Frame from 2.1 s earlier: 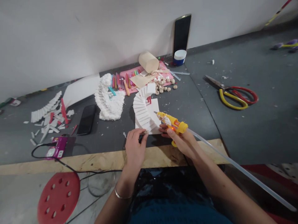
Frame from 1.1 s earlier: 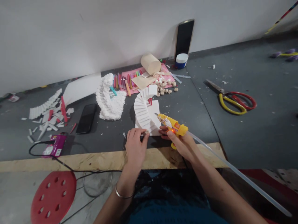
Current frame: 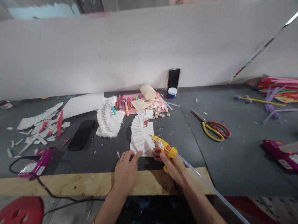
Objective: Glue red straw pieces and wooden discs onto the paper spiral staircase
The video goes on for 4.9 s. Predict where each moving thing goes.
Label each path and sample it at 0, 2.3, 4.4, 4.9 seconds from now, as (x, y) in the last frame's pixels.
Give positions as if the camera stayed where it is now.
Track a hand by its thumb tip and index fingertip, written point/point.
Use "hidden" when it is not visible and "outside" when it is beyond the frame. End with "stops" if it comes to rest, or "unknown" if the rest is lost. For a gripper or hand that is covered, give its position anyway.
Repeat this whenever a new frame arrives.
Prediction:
yellow hot glue gun: (165, 149) (190, 148) (180, 131) (178, 169)
left hand: (133, 159)/(142, 152) (173, 104)/(175, 100) (149, 158)/(150, 154) (149, 153)/(147, 149)
right hand: (159, 151)/(155, 148) (186, 150)/(178, 148) (174, 135)/(171, 138) (172, 176)/(169, 178)

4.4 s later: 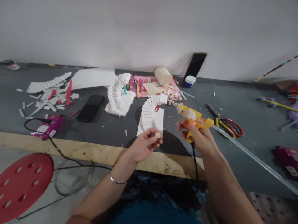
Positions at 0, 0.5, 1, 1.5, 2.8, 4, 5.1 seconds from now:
yellow hot glue gun: (194, 119) (186, 153) (183, 153) (182, 154) (195, 152) (179, 139) (179, 139)
small beige disc: (158, 135) (156, 132) (157, 132) (157, 133) (154, 129) (147, 130) (144, 128)
left hand: (159, 138)/(159, 135) (158, 134)/(156, 131) (158, 134)/(158, 131) (159, 135)/(158, 131) (154, 130)/(154, 128) (147, 131)/(151, 130) (146, 129)/(145, 125)
right hand: (188, 121)/(181, 125) (179, 157)/(173, 160) (174, 159)/(174, 161) (174, 159)/(178, 167) (186, 155)/(180, 158) (174, 141)/(170, 144) (172, 142)/(169, 144)

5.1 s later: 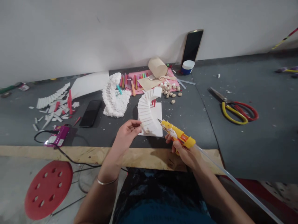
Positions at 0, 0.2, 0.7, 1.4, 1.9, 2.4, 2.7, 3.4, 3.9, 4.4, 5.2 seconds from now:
yellow hot glue gun: (177, 134) (178, 135) (178, 135) (179, 135) (179, 135) (179, 135) (179, 135) (183, 132) (184, 133) stops
small beige disc: (140, 127) (141, 127) (140, 129) (141, 131) (144, 129) (144, 129) (141, 127) (160, 140) (165, 142) stops
left hand: (142, 127)/(141, 124) (140, 128)/(140, 126) (139, 126)/(140, 126) (140, 129)/(140, 128) (144, 131)/(146, 127) (145, 130)/(148, 127) (144, 128)/(144, 126) (158, 137)/(159, 138) (165, 140)/(161, 141) (166, 143)/(166, 140) (163, 146)/(163, 142)
right hand: (170, 138)/(168, 140) (171, 139)/(169, 139) (170, 139)/(168, 141) (171, 138)/(169, 140) (172, 138)/(170, 139) (172, 138)/(169, 139) (171, 138)/(170, 140) (167, 141)/(169, 139) (167, 141)/(171, 142) (169, 141)/(172, 142) (166, 143)/(171, 143)

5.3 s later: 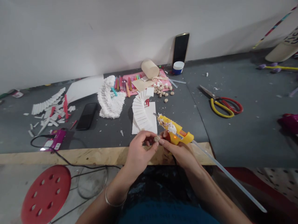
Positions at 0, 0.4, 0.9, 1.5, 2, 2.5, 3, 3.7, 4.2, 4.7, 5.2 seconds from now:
yellow hot glue gun: (175, 131) (174, 141) (166, 148) (166, 148) (165, 147) (165, 148) (186, 132) (184, 123) stops
small beige disc: (157, 139) (140, 130) (142, 131) (142, 130) (141, 129) (140, 129) (134, 124) (139, 128) stops
left hand: (157, 142)/(156, 139) (141, 131)/(141, 131) (141, 130)/(142, 131) (141, 130)/(141, 131) (141, 129)/(140, 130) (140, 130)/(140, 130) (137, 126)/(134, 124) (138, 130)/(140, 126) stops
right hand: (158, 138)/(163, 138) (162, 150)/(161, 149) (153, 157)/(162, 156) (152, 154)/(163, 155) (153, 153)/(163, 155) (152, 153)/(165, 156) (171, 137)/(171, 140) (177, 125)/(173, 130) stops

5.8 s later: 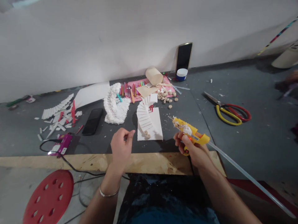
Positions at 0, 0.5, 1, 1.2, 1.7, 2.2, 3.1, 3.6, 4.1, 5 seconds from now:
yellow hot glue gun: (189, 133) (190, 129) (209, 128) (214, 131) (203, 129) (200, 130) (169, 132) (170, 132) (169, 133) (167, 134)
small beige disc: (170, 106) (170, 106) (174, 114) (177, 118) (163, 157) (140, 146) (139, 118) (139, 119) (141, 119) (142, 120)
left hand: (132, 131)/(128, 141) (160, 107)/(157, 113) unknown
right hand: (180, 135)/(177, 141) (183, 129)/(178, 134) (201, 126)/(194, 130) (203, 128)/(196, 132) (196, 127)/(187, 133) (192, 129)/(186, 134) (160, 139)/(160, 137) (161, 137)/(162, 138) unknown

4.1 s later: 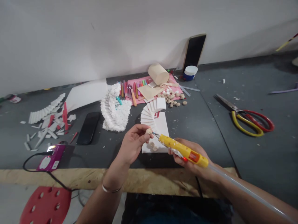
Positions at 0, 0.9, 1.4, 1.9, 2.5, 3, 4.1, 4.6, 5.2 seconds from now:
yellow hot glue gun: (184, 149) (182, 151) (181, 150) (193, 140) (209, 127) (209, 126) (183, 130) (181, 128) (193, 121)
small beige disc: (149, 131) (151, 133) (149, 132) (145, 127) (149, 139) (151, 140) (153, 140) (153, 140) (155, 140)
left hand: (151, 135)/(148, 129) (151, 136)/(151, 130) (150, 135)/(149, 129) (146, 130)/(144, 124) (148, 140)/(150, 137) (149, 140)/(153, 140) (152, 140)/(154, 138) (153, 139)/(155, 138) (143, 129)/(141, 132)

